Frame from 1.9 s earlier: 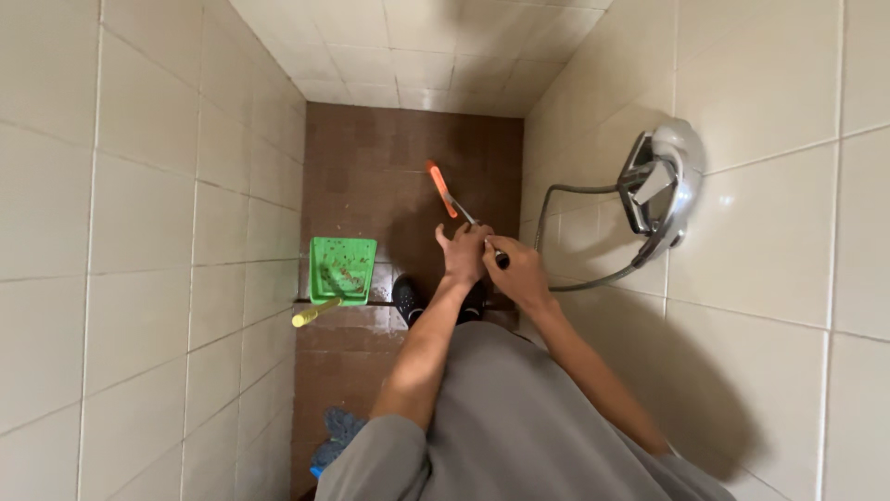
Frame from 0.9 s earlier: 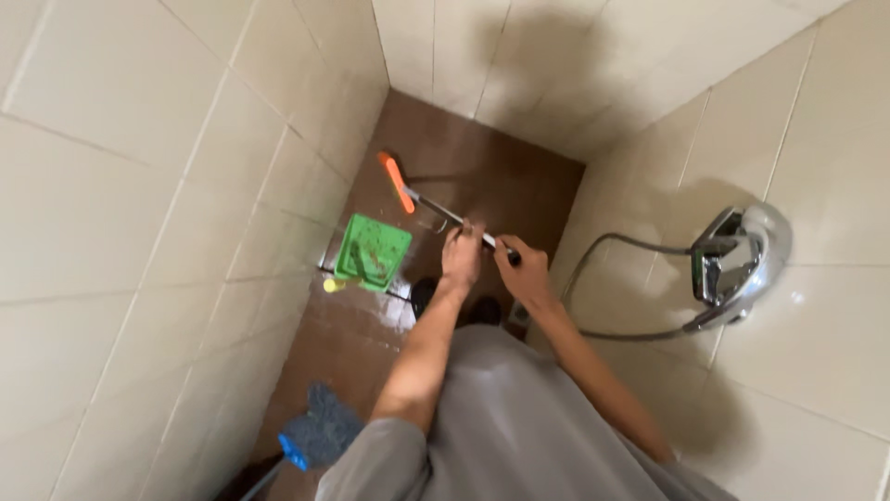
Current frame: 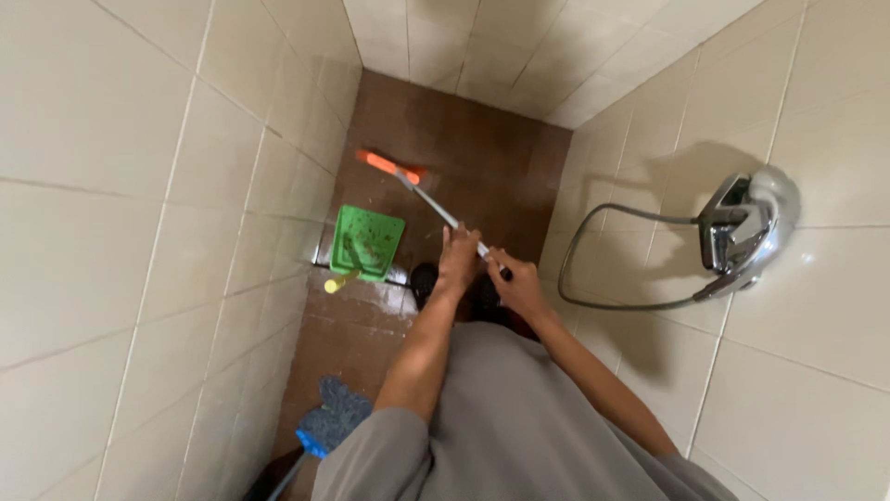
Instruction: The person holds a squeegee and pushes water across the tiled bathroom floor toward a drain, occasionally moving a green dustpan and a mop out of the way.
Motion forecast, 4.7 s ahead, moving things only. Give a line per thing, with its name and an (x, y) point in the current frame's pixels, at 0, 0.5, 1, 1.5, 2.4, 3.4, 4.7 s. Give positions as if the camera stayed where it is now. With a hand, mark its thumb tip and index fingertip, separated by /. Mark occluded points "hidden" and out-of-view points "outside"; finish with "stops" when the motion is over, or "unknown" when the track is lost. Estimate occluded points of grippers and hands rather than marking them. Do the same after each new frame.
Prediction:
orange-headed floor squeegee with metal handle: (434, 205) (423, 233) (448, 233) (478, 221) (420, 257) (456, 238) (465, 236)
left hand: (487, 254)/(477, 238) (479, 266)/(480, 250) (495, 270)/(502, 250) (514, 262)/(510, 253) (481, 277)/(474, 261) (507, 258)/(512, 239) (502, 290)/(504, 264)
right hand: (490, 261)/(489, 251) (504, 262)/(500, 258) (528, 274)/(525, 268) (536, 292)/(537, 280) (506, 276)/(503, 272) (545, 275)/(543, 267) (519, 295)/(518, 287)

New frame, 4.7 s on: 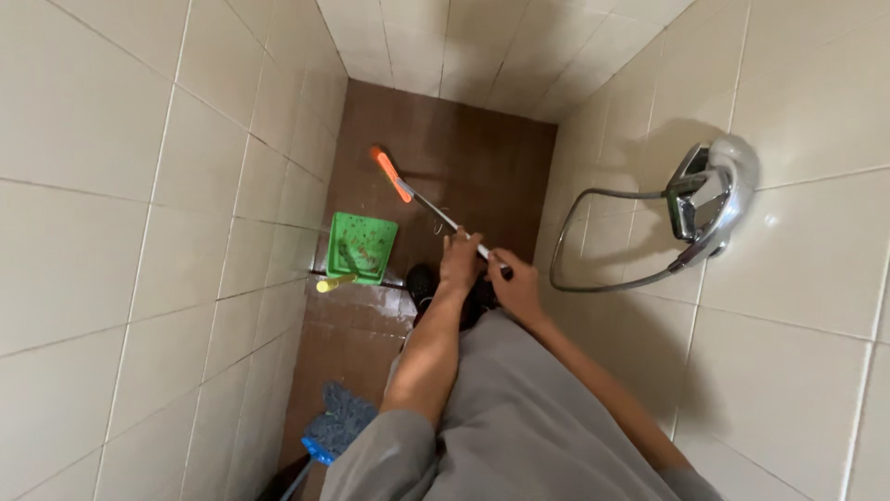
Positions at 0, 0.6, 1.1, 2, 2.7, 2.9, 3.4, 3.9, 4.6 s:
orange-headed floor squeegee with metal handle: (437, 212) (425, 219) (464, 220) (431, 211) (382, 217) (385, 224) (382, 218) (386, 210) (379, 227)
left hand: (480, 264)/(480, 238) (478, 255)/(467, 248) (512, 269)/(504, 246) (480, 249)/(476, 245) (437, 253)/(434, 246) (440, 259)/(436, 249) (447, 252)/(439, 236) (445, 257)/(440, 237) (441, 262)/(436, 243)
right hand: (491, 259)/(490, 252) (475, 267)/(475, 255) (520, 274)/(518, 261) (486, 273)/(482, 262) (438, 273)/(433, 263) (441, 272)/(436, 255) (449, 257)/(445, 243) (446, 266)/(441, 249) (448, 270)/(443, 257)

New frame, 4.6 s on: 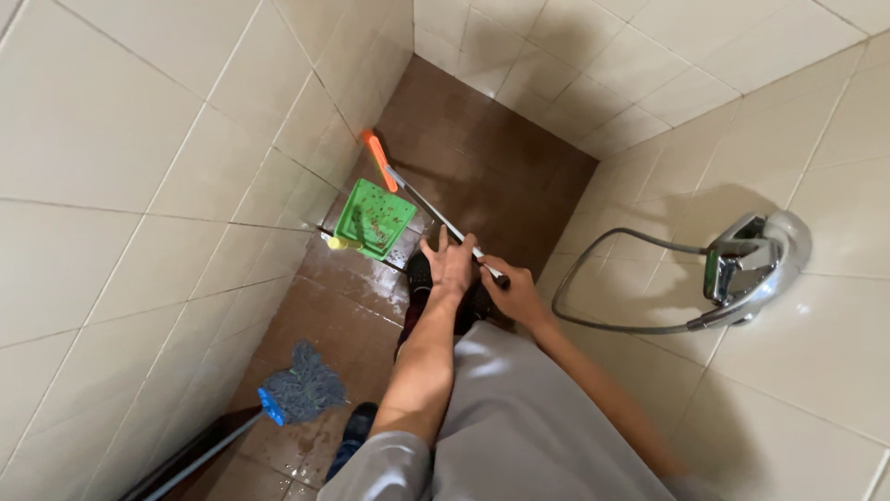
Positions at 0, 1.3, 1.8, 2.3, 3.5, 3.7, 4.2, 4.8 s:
orange-headed floor squeegee with metal handle: (428, 206) (504, 210) (463, 202) (458, 198) (457, 210) (445, 205) (474, 198) (524, 217)
left hand: (473, 260)/(474, 241) (512, 270)/(519, 263) (489, 261)/(492, 245) (499, 261)/(496, 240) (497, 265)/(498, 249) (496, 247)/(488, 238) (510, 267)/(514, 236) (520, 270)/(536, 256)
right hand: (483, 270)/(483, 257) (519, 279)/(520, 263) (495, 266)/(491, 252) (507, 265)/(502, 252) (505, 264)/(503, 252) (495, 259)/(493, 247) (527, 261)/(525, 254) (538, 265)/(552, 246)

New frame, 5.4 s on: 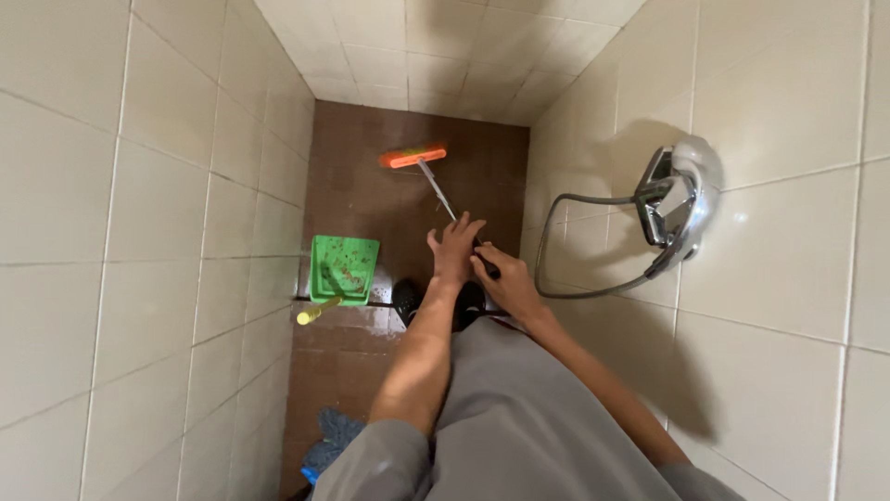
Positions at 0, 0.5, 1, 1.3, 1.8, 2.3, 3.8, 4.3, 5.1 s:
orange-headed floor squeegee with metal handle: (444, 200) (437, 220) (412, 244) (391, 271) (389, 256) (399, 261) (383, 246) (365, 281) (370, 250)
left hand: (485, 247)/(482, 222) (467, 268)/(473, 248) (458, 285)/(456, 261) (452, 295)/(431, 268) (445, 290)/(439, 275) (432, 291)/(434, 277) (429, 290)/(425, 267) (418, 304)/(410, 287) (423, 292)/(419, 271)
right hand: (474, 261)/(478, 246) (466, 271)/(461, 254) (459, 290)/(450, 272) (452, 305)/(443, 293) (446, 304)/(441, 293) (430, 303)/(428, 297) (426, 301)/(423, 291) (410, 316)/(406, 310) (415, 309)/(411, 297)

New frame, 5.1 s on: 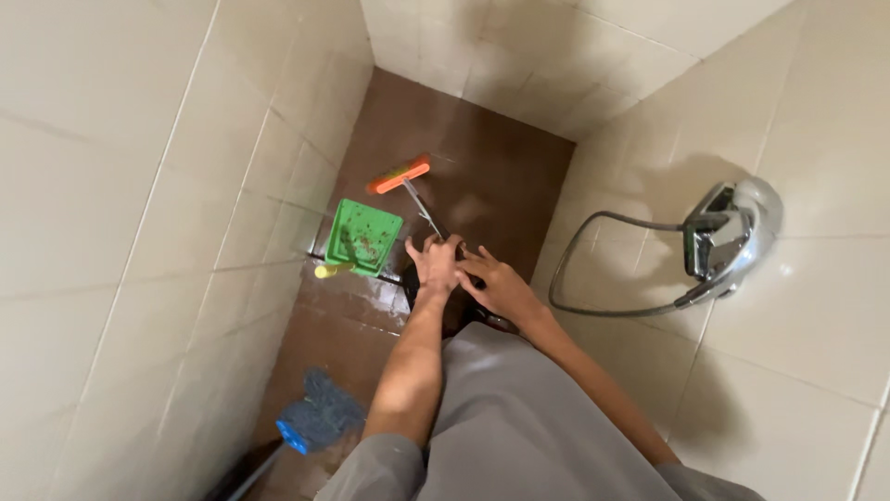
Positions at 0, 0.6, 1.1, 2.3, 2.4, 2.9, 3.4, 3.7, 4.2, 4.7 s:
orange-headed floor squeegee with metal handle: (424, 212) (451, 222) (446, 224) (429, 264) (426, 258) (434, 256) (461, 227) (456, 227) (455, 226) (447, 243)
left hand: (460, 267)/(461, 246) (463, 272)/(472, 251) (488, 265)/(472, 260) (452, 295)/(453, 292) (450, 297)/(451, 291) (456, 290)/(464, 278) (479, 270)/(487, 252) (473, 269)/(479, 251) (472, 260)/(479, 247) (469, 278)/(473, 262)
right hand: (458, 277)/(457, 266) (462, 273)/(463, 265) (470, 281)/(467, 274) (436, 316)/(439, 303) (435, 317)/(436, 305) (450, 306)/(449, 292) (483, 284)/(482, 269) (474, 280)/(473, 264) (476, 277)/(472, 263) (472, 292)/(467, 278)

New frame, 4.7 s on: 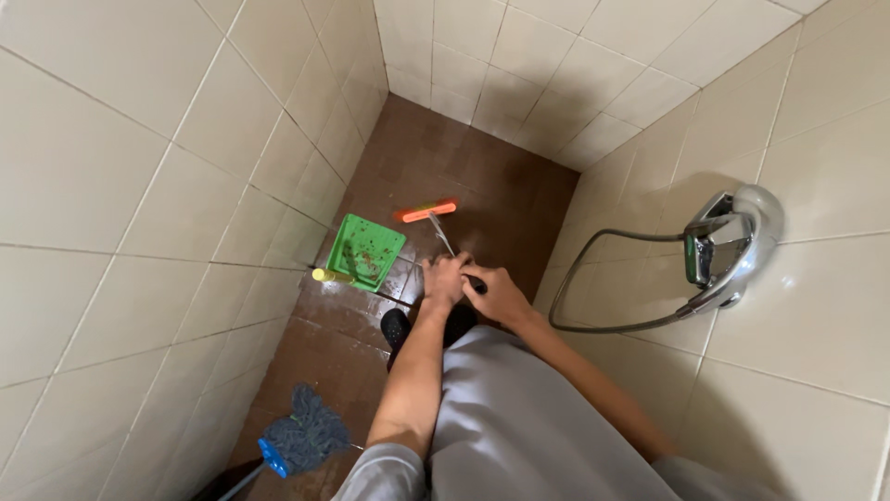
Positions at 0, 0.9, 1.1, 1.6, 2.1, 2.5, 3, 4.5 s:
orange-headed floor squeegee with metal handle: (444, 239) (407, 238) (404, 234) (398, 241) (396, 217) (385, 239) (388, 223) (406, 212)
left hand: (464, 279)/(469, 263) (442, 271)/(442, 257) (441, 270)/(439, 255) (439, 277)/(437, 264) (437, 272)/(437, 249) (449, 278)/(441, 266) (441, 271)/(438, 259) (432, 268)/(438, 253)
right hand: (464, 284)/(461, 270) (439, 285)/(434, 274) (434, 289)/(429, 278) (433, 288)/(428, 277) (433, 286)/(427, 275) (444, 288)/(436, 277) (432, 287)/(427, 277) (424, 285)/(420, 273)

